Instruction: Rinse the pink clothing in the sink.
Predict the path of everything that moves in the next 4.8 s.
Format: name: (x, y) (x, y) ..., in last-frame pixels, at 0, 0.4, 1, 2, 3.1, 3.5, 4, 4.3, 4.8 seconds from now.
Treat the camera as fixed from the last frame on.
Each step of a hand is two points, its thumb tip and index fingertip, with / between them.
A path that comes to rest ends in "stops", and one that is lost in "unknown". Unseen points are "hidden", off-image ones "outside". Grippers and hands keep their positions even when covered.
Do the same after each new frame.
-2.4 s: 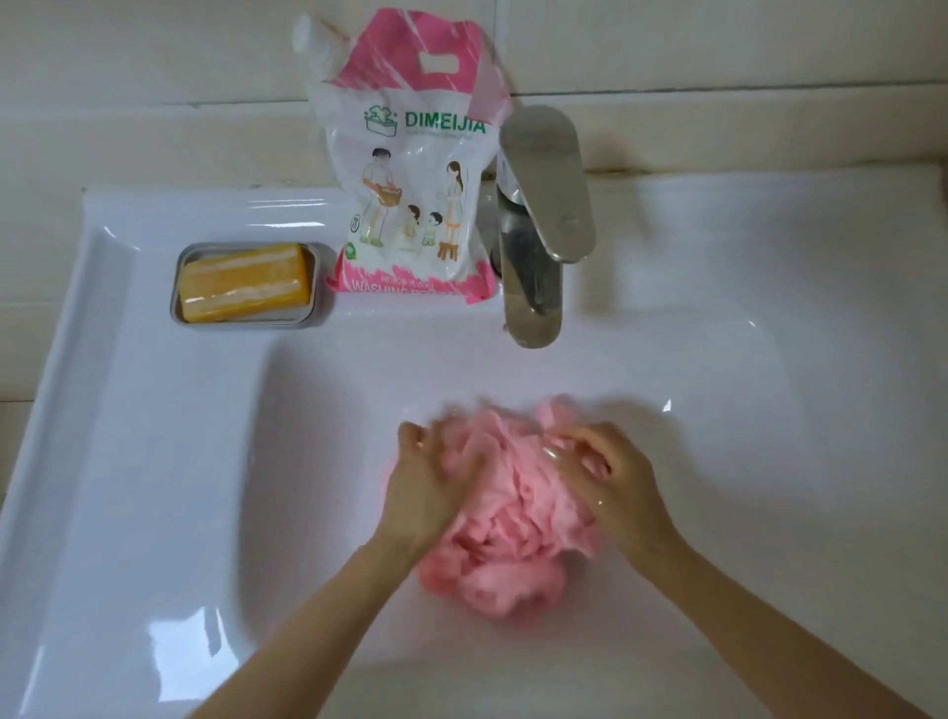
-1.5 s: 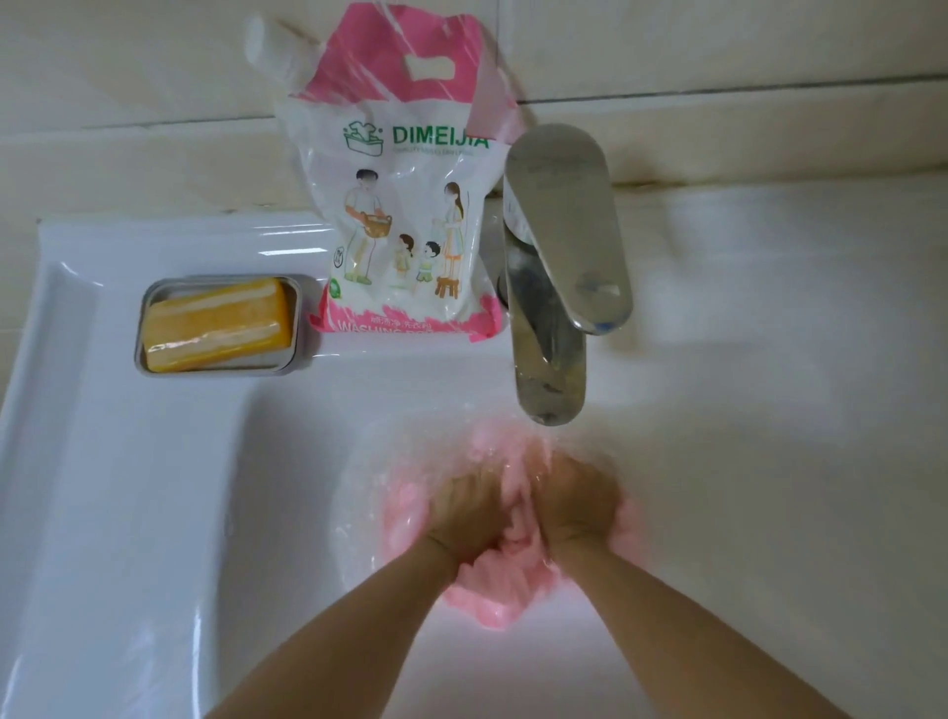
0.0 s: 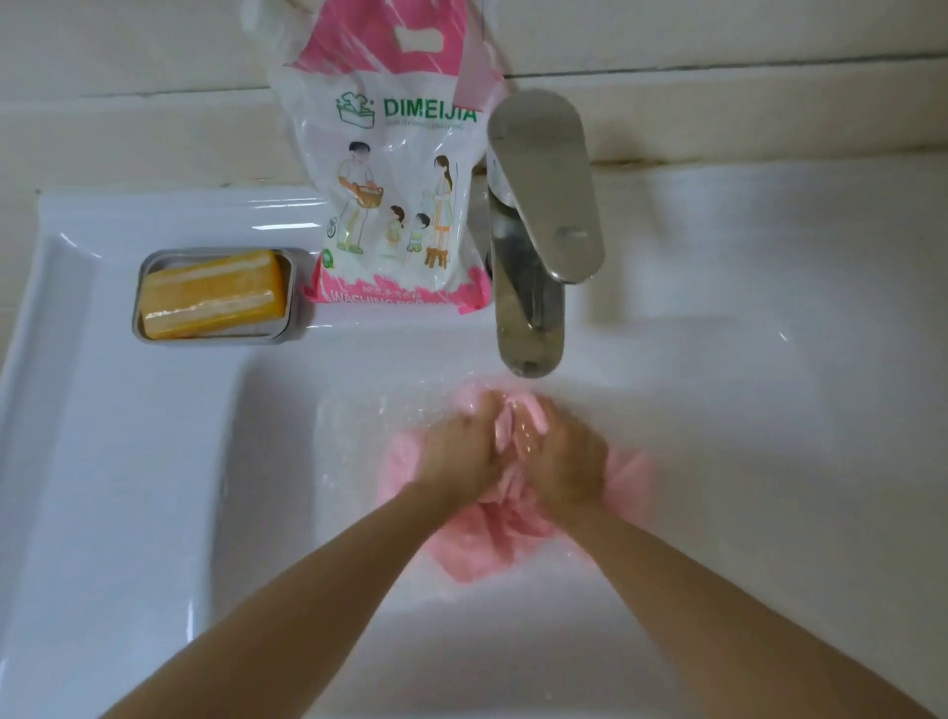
pink garment: (504, 497) (514, 514) (503, 524) (500, 518) (510, 460) (514, 530) (511, 518) (509, 483) (510, 529)
left hand: (509, 424)/(499, 386) (475, 462)/(464, 452) (499, 467)/(484, 445) (528, 530)/(475, 442) (476, 402)/(463, 384) (501, 503)/(484, 455) (487, 475)/(479, 461) (493, 424)/(492, 435) (536, 555)/(471, 476)
right hand: (516, 407)/(520, 412) (537, 503)/(545, 442) (486, 460)/(515, 435) (492, 495)/(510, 438) (535, 421)/(537, 392) (498, 495)/(507, 449) (513, 442)/(524, 441) (525, 409)/(521, 436) (492, 478)/(507, 436)

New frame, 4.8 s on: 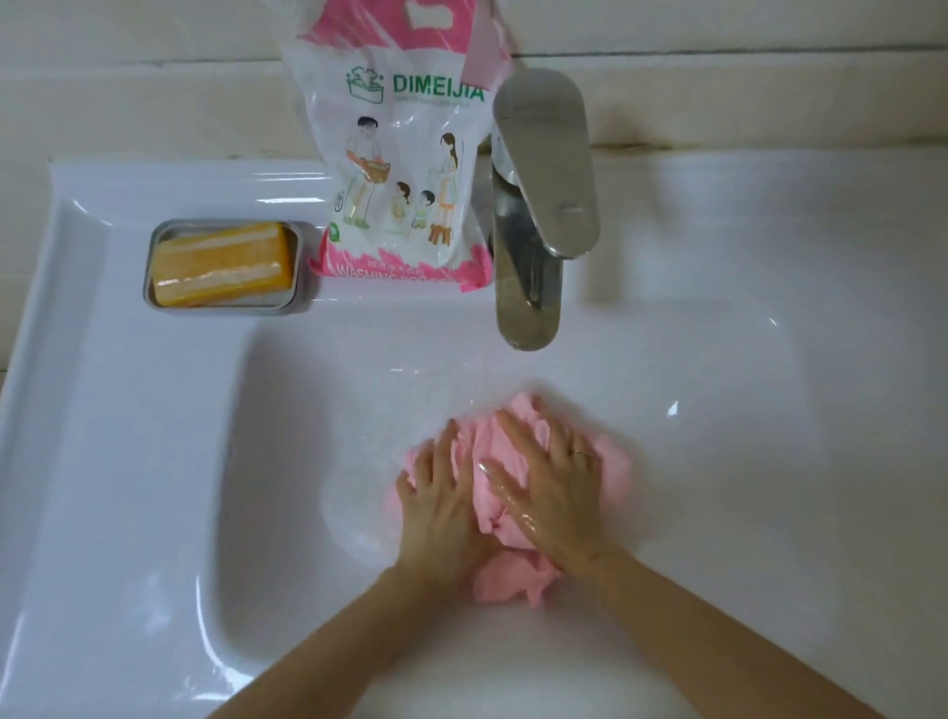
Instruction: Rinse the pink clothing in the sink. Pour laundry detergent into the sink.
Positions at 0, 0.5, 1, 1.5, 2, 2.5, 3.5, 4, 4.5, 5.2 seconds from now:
pink garment: (504, 501) (496, 487) (506, 479) (531, 538) (495, 493) (467, 611) stops
pink and white detergent pouch: (403, 133) (403, 133) (403, 133) (403, 133) (403, 133) (355, 249) (617, 460) (568, 472) (575, 486) (576, 502)
white screw cap: outside outside outside outside outside (177, 179) (409, 321) (498, 417) (517, 427) (496, 455)
left hand: (528, 526)/(467, 450) (484, 520)/(480, 438) (487, 488)/(448, 414) (457, 480)/(517, 397) (384, 221)/(305, 192) (332, 279)/(329, 282) (429, 265)/(389, 306) (495, 382)/(491, 398) (499, 390)/(508, 365) (533, 451)/(489, 376)
right hand: (488, 452)/(504, 413) (506, 395)/(513, 417) (548, 440)/(535, 394) (646, 452)/(597, 416) (560, 456)/(539, 433) (441, 415)/(493, 326) (658, 572)/(634, 469) (564, 500)/(566, 361) (543, 415)/(572, 430) (515, 430)/(543, 418)

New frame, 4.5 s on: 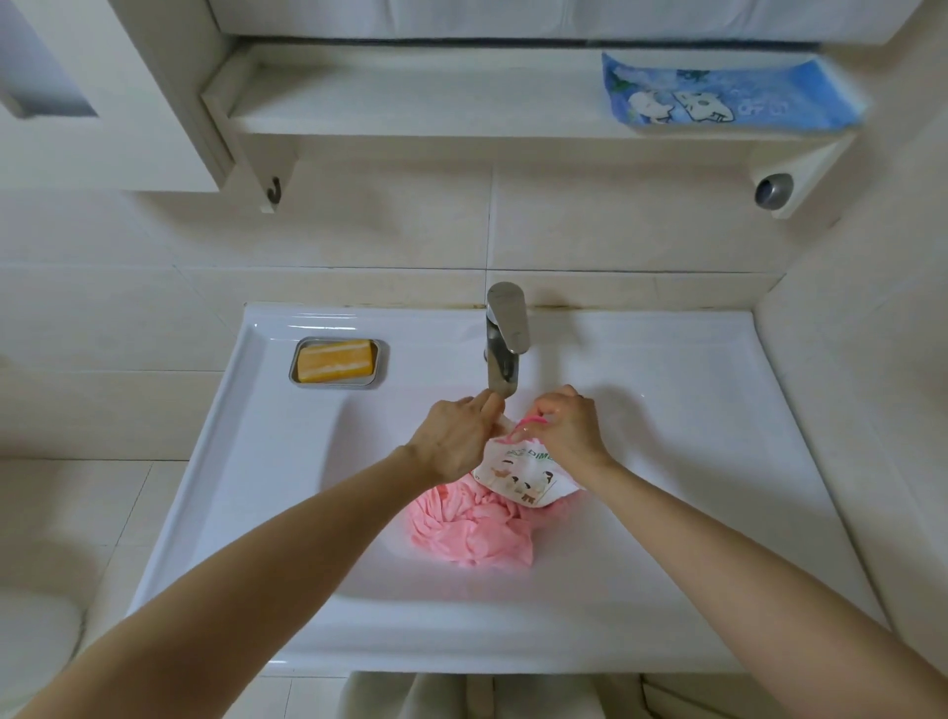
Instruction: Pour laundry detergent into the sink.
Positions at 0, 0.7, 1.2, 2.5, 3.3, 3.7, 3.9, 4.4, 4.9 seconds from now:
pink and white detergent pouch: (526, 464) (526, 469) (524, 472) (512, 467) (554, 417) (572, 405) (565, 398) (552, 386) (550, 381)
white screw cap: (496, 422) (487, 427) (484, 429) (453, 423) (441, 421) (457, 418) (457, 417) (449, 413) (446, 411)
left hand: (489, 418)/(493, 409) (504, 436)/(484, 415) (496, 436)/(482, 415) (471, 427)/(466, 412) (460, 439)/(446, 417) (470, 431)/(465, 412) (469, 427)/(465, 408) (458, 425)/(455, 407) (455, 420)/(451, 404)
right hand: (511, 434)/(523, 434) (496, 439)/(511, 434) (492, 442)/(507, 435) (515, 533)/(531, 454) (592, 415)/(612, 395) (609, 395)/(624, 368) (596, 381)/(630, 366) (575, 371)/(622, 356) (572, 360)/(621, 345)

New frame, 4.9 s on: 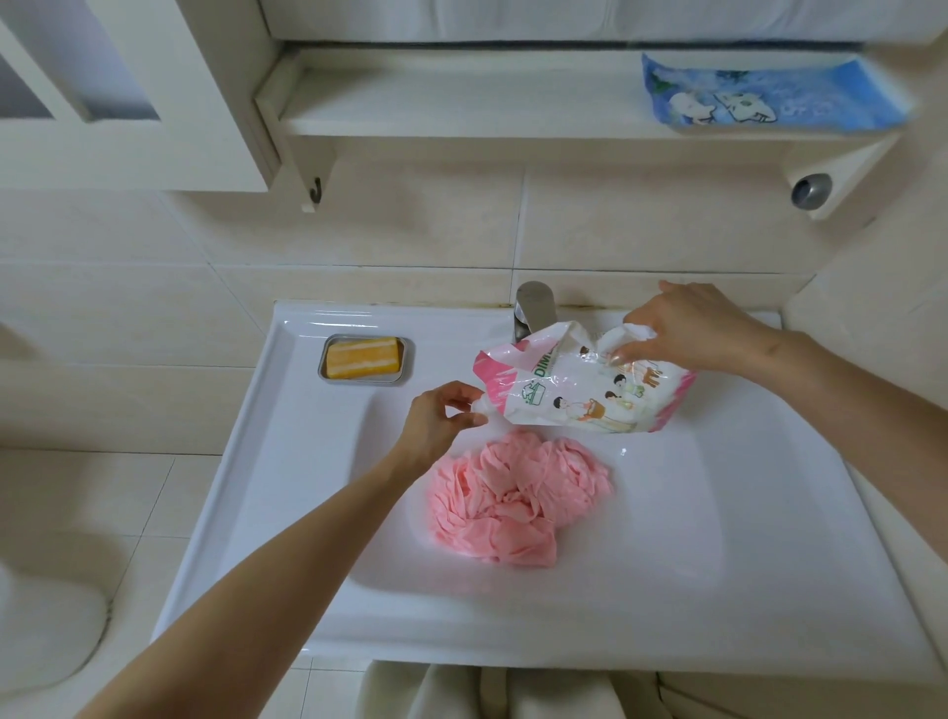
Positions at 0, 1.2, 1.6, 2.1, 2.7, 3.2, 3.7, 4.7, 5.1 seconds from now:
pink and white detergent pouch: (582, 379) (585, 369) (586, 371) (590, 366) (583, 358) (578, 358) stops
right hand: (604, 359)/(656, 344) (604, 342)/(653, 335) (608, 342)/(662, 330) (613, 339)/(670, 322) (596, 324)/(639, 314) (586, 322)/(602, 304) (576, 325)/(591, 310) (574, 325)/(607, 314) (575, 325)/(601, 311)

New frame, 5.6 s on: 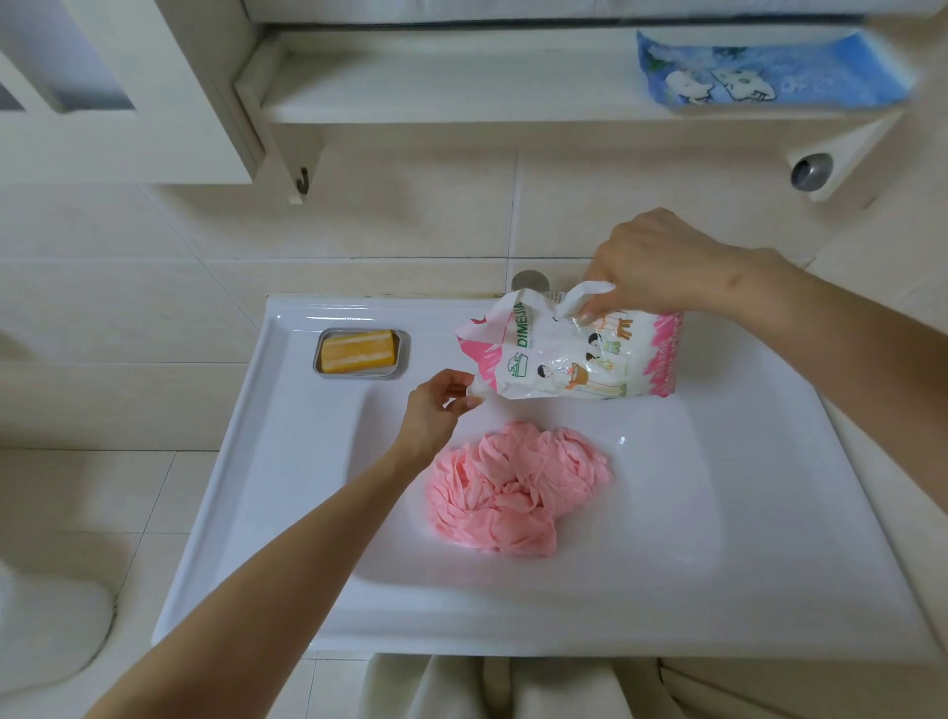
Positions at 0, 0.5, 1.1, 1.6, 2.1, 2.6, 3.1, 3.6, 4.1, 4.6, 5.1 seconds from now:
pink and white detergent pouch: (569, 347) (568, 345) (573, 341) (581, 363) (579, 374) (576, 379) (562, 400) (560, 392) (531, 465) (533, 477) (534, 473)
white screw cap: (472, 390) (470, 387) (466, 382) (458, 369) (441, 375) (452, 369) (463, 363) (472, 365) (473, 424) (482, 422) (491, 419)
left hand: (476, 401)/(474, 389) (475, 397)/(472, 385) (474, 389)/(469, 379) (462, 376)/(462, 362) (455, 384)/(451, 364) (417, 388)/(429, 365) (462, 358)/(470, 360) (486, 352)/(479, 363) (499, 429)/(480, 434) (493, 419)/(491, 411) (499, 427)/(493, 404)
right hand: (568, 315)/(596, 302) (567, 314)/(593, 300) (578, 311)/(610, 298) (615, 347)/(633, 346) (633, 379)/(628, 370) (626, 383)/(621, 383) (602, 397)/(606, 400) (609, 400)/(607, 396) (569, 504)/(562, 462) (489, 440)/(504, 429) (498, 435)/(513, 421)

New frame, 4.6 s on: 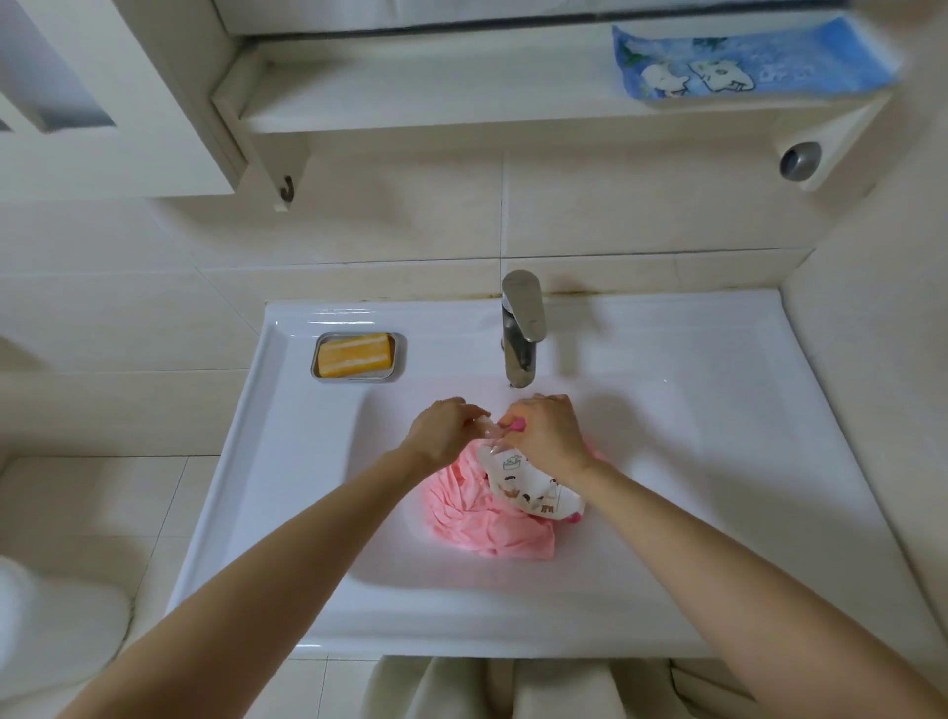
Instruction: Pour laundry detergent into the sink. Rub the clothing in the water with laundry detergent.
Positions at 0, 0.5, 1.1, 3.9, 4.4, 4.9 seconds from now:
pink garment: (483, 510) (483, 510) (483, 510) hidden hidden (484, 437)
pink and white detergent pouch: (533, 477) (534, 473) (534, 475) (450, 292) stops
white screw cap: (481, 422) (491, 419) (488, 428) (399, 222) stops

